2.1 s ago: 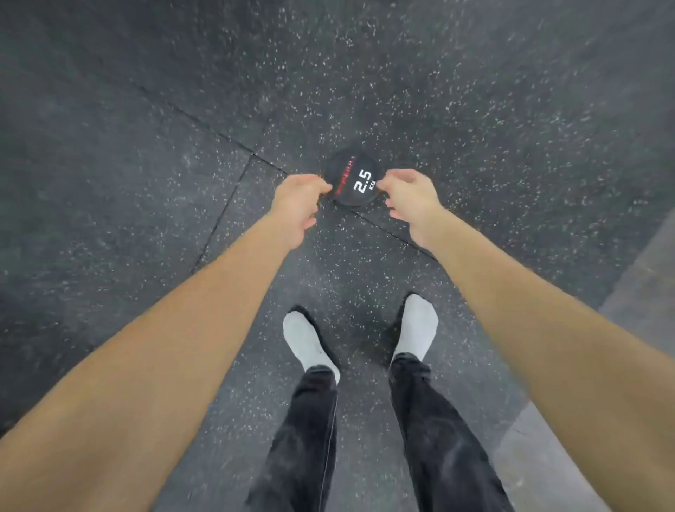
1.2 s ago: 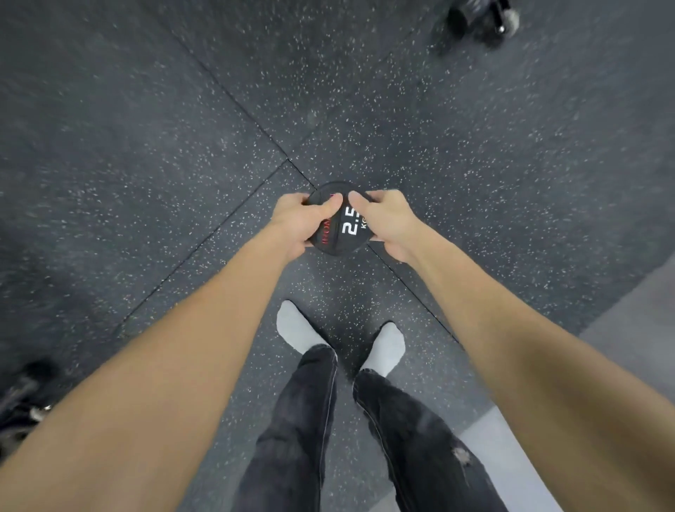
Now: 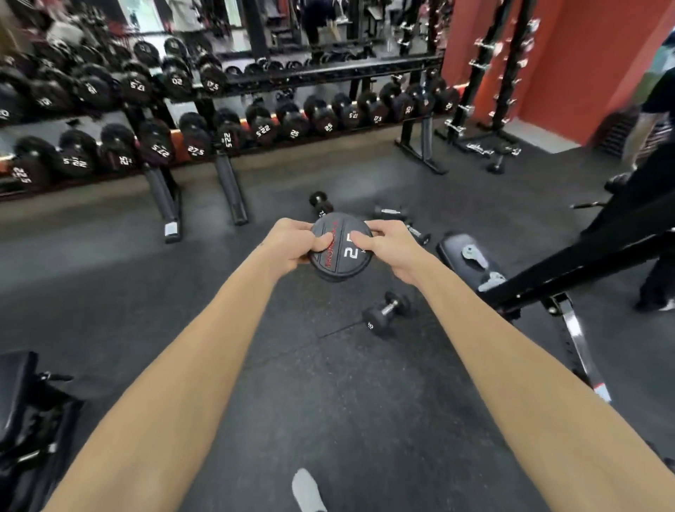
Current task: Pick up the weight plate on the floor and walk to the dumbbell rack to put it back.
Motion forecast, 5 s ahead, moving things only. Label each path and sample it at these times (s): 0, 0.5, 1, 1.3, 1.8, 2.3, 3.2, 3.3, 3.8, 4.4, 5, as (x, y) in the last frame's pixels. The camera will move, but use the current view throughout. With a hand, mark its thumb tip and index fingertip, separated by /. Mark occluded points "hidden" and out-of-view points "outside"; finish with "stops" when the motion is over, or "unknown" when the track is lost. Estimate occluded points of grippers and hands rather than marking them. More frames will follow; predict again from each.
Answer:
small black 2.5 kg dumbbell: (341, 246) (316, 142) (325, 95) (333, 74) (355, 59) (380, 48) (430, 32) (432, 31) (434, 24) (436, 31) (439, 36)
left hand: (332, 241)/(332, 236) (312, 138)/(311, 136) (323, 90)/(322, 90) (332, 74)/(330, 71) (354, 58)/(354, 57) (381, 46)/(378, 43) (429, 32)/(428, 33) (431, 30)/(429, 31) (432, 26)/(428, 27) (433, 43)/(428, 42) (433, 51)/(430, 51)
right hand: (351, 239)/(351, 232) (325, 137)/(326, 140) (331, 90)/(333, 94) (339, 71)/(340, 71) (359, 56)/(360, 59) (385, 46)/(385, 50) (432, 28)/(433, 32) (434, 27)/(435, 31) (436, 26)/(436, 26) (437, 46)/(437, 42) (440, 53)/(434, 55)

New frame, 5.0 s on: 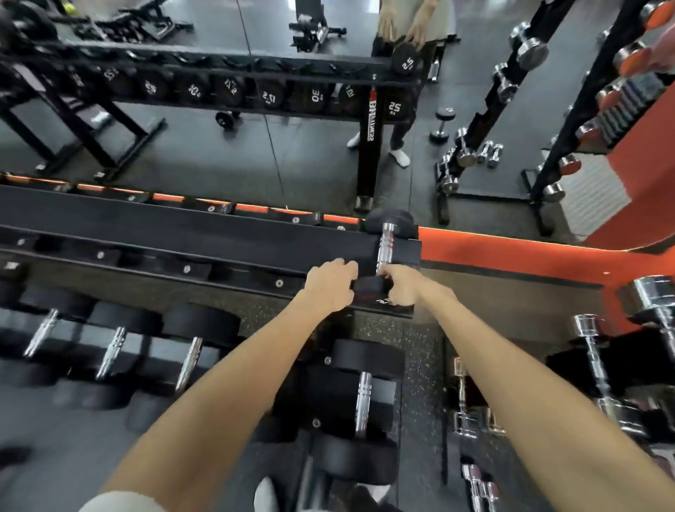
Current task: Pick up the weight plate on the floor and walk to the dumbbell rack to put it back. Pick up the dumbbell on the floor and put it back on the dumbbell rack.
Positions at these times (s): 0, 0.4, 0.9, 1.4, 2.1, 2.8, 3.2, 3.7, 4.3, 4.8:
left hand: (349, 289)/(352, 274) (163, 327)/(165, 308) outside unknown
right hand: (395, 296)/(378, 283) (202, 317)/(198, 298) outside outside unknown

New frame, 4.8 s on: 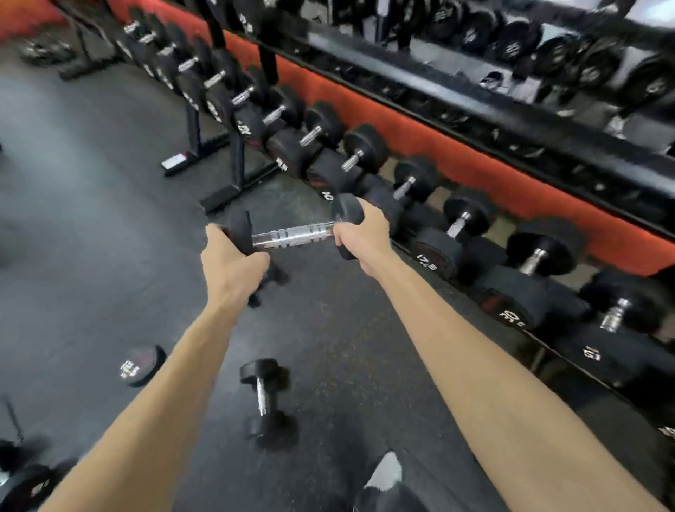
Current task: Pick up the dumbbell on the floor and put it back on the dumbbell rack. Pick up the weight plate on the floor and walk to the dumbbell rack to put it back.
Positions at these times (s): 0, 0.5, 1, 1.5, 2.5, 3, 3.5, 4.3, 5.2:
small black 2.5 kg dumbbell: (294, 235) (555, 134) outside outside outside outside stops
left hand: (259, 258)/(236, 241) (530, 136)/(512, 106) outside outside outside outside outside outside outside
right hand: (340, 239)/(333, 211) (635, 146)/(651, 110) outside outside outside outside outside outside outside

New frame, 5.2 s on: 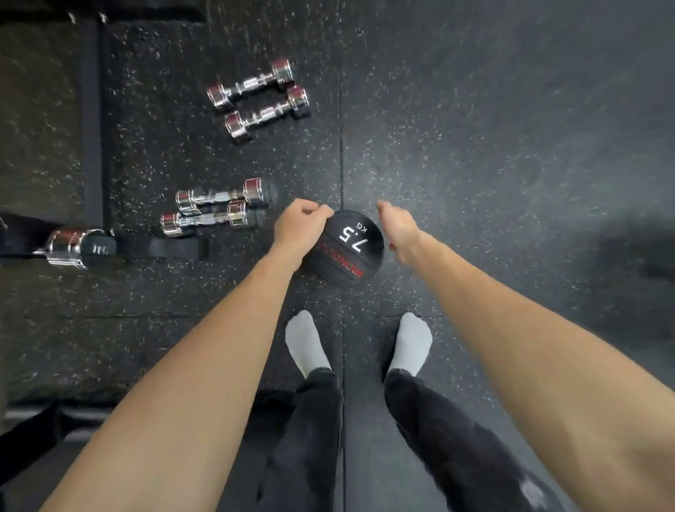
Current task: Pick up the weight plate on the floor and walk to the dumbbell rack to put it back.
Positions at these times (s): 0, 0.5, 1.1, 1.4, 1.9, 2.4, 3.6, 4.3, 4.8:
black 7.5 kg dumbbell: (347, 247) (347, 250) (275, 340) hidden hidden hidden hidden hidden hidden
left hand: (333, 206)/(323, 208) (344, 224)/(332, 240) (218, 324)/(219, 333) unknown
right hand: (382, 206)/(378, 213) (365, 214)/(359, 235) (264, 272)/(288, 309) unknown

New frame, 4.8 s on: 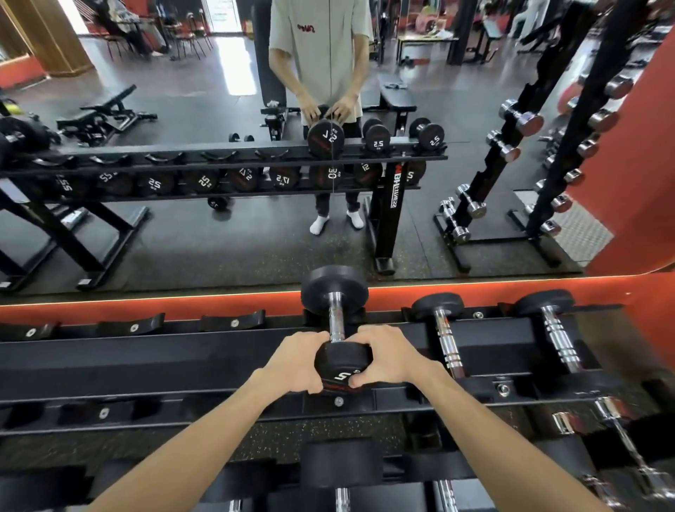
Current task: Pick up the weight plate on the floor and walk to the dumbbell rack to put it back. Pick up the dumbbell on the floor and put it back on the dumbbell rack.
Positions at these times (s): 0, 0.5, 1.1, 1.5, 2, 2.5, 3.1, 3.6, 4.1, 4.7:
black 7.5 kg dumbbell: (337, 325) (337, 345) stops
left hand: (318, 387)/(323, 356) (311, 409)/(323, 381) (324, 422)/(317, 378) outside unknown
right hand: (349, 382)/(341, 351) (346, 412)/(328, 378) (353, 416)/(340, 380) outside unknown

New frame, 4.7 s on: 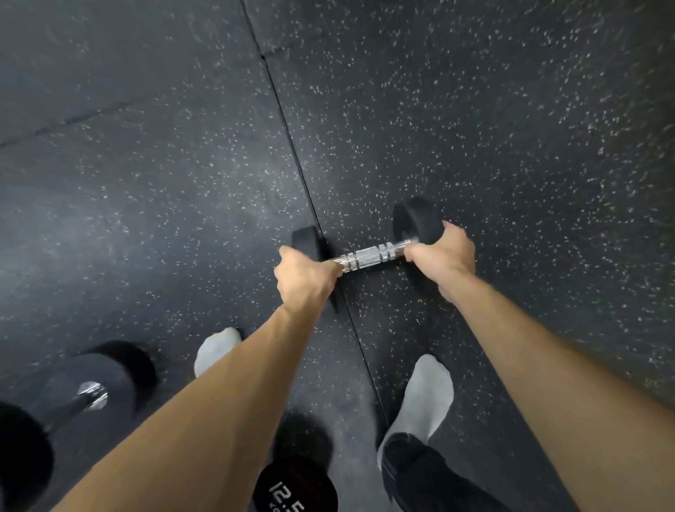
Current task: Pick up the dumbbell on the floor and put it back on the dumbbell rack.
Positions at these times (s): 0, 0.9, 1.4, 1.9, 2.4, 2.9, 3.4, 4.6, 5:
black 7.5 kg dumbbell: (369, 257) (439, 157) hidden hidden hidden hidden hidden hidden hidden
right hand: (407, 254)/(416, 238) (595, 334)/outside unknown

